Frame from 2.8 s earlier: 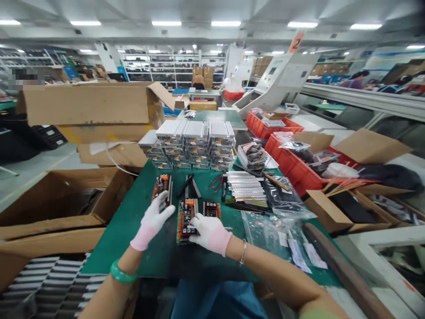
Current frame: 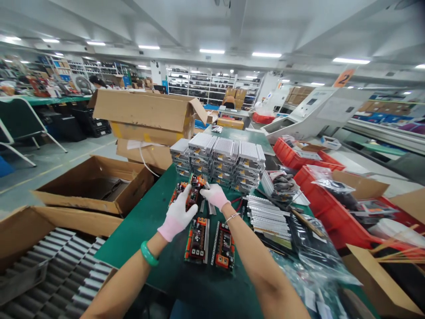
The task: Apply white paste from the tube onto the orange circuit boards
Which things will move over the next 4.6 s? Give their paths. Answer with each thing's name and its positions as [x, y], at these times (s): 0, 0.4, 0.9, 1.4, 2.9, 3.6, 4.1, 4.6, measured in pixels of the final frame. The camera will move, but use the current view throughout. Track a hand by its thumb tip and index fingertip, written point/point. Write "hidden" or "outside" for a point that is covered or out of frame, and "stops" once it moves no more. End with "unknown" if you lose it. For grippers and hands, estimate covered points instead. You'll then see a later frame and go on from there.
orange circuit board: [195, 191] [194, 191] [194, 191] hidden [186, 191] [186, 191] hidden hidden
orange circuit board: [197, 239] [197, 239] [197, 239] [197, 239] [191, 217] [203, 229] [186, 200] [183, 194]
right hand: [202, 193]/[206, 196] [203, 191]/[206, 194] [205, 190]/[206, 193] [210, 191]/[210, 194] [220, 239]/[214, 223] [214, 226]/[215, 232] [223, 205]/[226, 213] [212, 199]/[216, 199]

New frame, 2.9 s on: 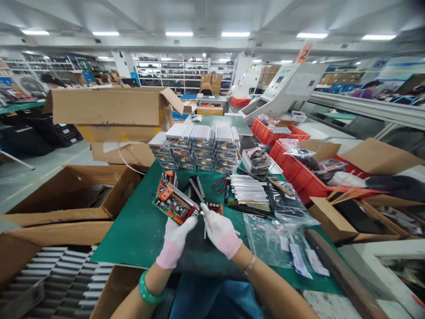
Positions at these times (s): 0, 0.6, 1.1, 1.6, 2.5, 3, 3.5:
orange circuit board: [175, 203] [188, 211] [170, 191] [169, 188] [166, 183] stops
bunch of black and silver strips: [197, 188] [197, 188] [197, 188] [197, 188] [193, 182] [186, 185] [185, 186]
left hand: [195, 217]/[190, 208] [199, 233]/[201, 217] [176, 202]/[171, 187] unknown
right hand: [207, 217]/[201, 205] [198, 206]/[200, 212] [206, 188]/[210, 194] [198, 186]/[202, 185] [189, 190]/[201, 188] [191, 197]/[194, 191] [192, 193]/[192, 190]

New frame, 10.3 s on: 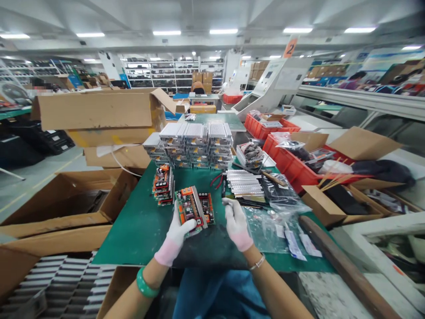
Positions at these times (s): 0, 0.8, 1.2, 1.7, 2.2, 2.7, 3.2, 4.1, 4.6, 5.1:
bunch of orange circuit boards: [191, 209] [184, 192] [198, 208] [203, 215] [193, 207] [186, 196] [189, 204] [199, 208] [189, 184] [188, 187]
bunch of black and silver strips: hidden hidden [219, 203] [222, 222] [230, 220] [226, 223] [226, 223] [226, 223] [226, 223] [231, 224]
left hand: [195, 220]/[180, 199] [197, 201]/[178, 188] [203, 221]/[193, 198] [209, 235]/[198, 207] [200, 217]/[190, 199] [196, 202]/[181, 190] [195, 216]/[185, 196] [203, 227]/[186, 198] [194, 188]/[183, 181] [200, 204]/[198, 195]
right hand: [224, 208]/[218, 201] [212, 207]/[211, 197] [209, 198]/[208, 197] [215, 209]/[220, 214] [225, 210]/[229, 216] [211, 217]/[209, 205] [229, 192]/[229, 186] [224, 203]/[229, 209] [236, 214]/[237, 217] [225, 227]/[230, 219]

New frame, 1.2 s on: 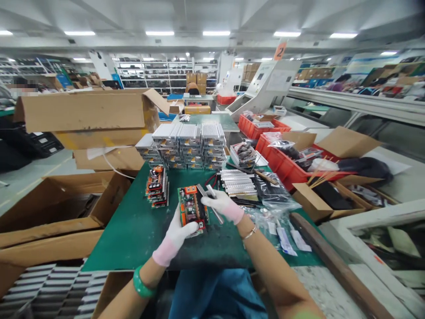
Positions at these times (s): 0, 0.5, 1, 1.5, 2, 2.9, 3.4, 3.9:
bunch of orange circuit boards: [192, 209] [197, 215] [187, 208] [180, 197] [183, 205] [193, 209] [183, 185] [182, 188]
bunch of black and silver strips: [212, 203] [216, 222] [224, 219] [220, 222] [220, 222] [220, 222] [220, 222] [225, 224]
left hand: [196, 221]/[188, 199] [203, 236]/[192, 208] [194, 218]/[184, 200] [190, 203]/[175, 192] [188, 217]/[179, 198] [197, 228]/[180, 200] [188, 189]/[177, 182] [194, 205]/[192, 196]
right hand: [203, 198]/[202, 198] [209, 209]/[214, 215] [219, 210]/[224, 215] [205, 218]/[203, 205] [223, 192]/[223, 186] [218, 203]/[223, 208] [230, 213]/[232, 217] [220, 226]/[225, 218]

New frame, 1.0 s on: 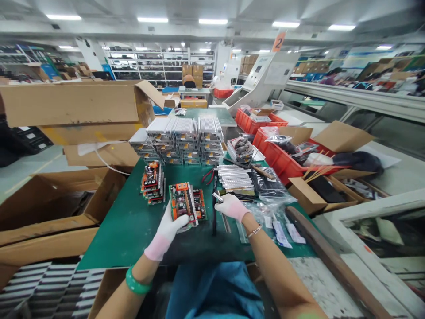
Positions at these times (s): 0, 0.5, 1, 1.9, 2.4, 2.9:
bunch of orange circuit boards: [183, 205] [176, 195] [179, 202] [190, 206] [179, 181] [178, 185]
left hand: [190, 215]/[181, 197] [186, 200]/[171, 189] [185, 215]/[175, 195] [194, 225]/[176, 197] [184, 186]/[173, 179] [191, 201]/[189, 193]
right hand: [216, 206]/[220, 211] [202, 214]/[200, 202] [220, 188]/[219, 182] [215, 199]/[220, 204] [227, 209]/[228, 212] [216, 222]/[221, 214]

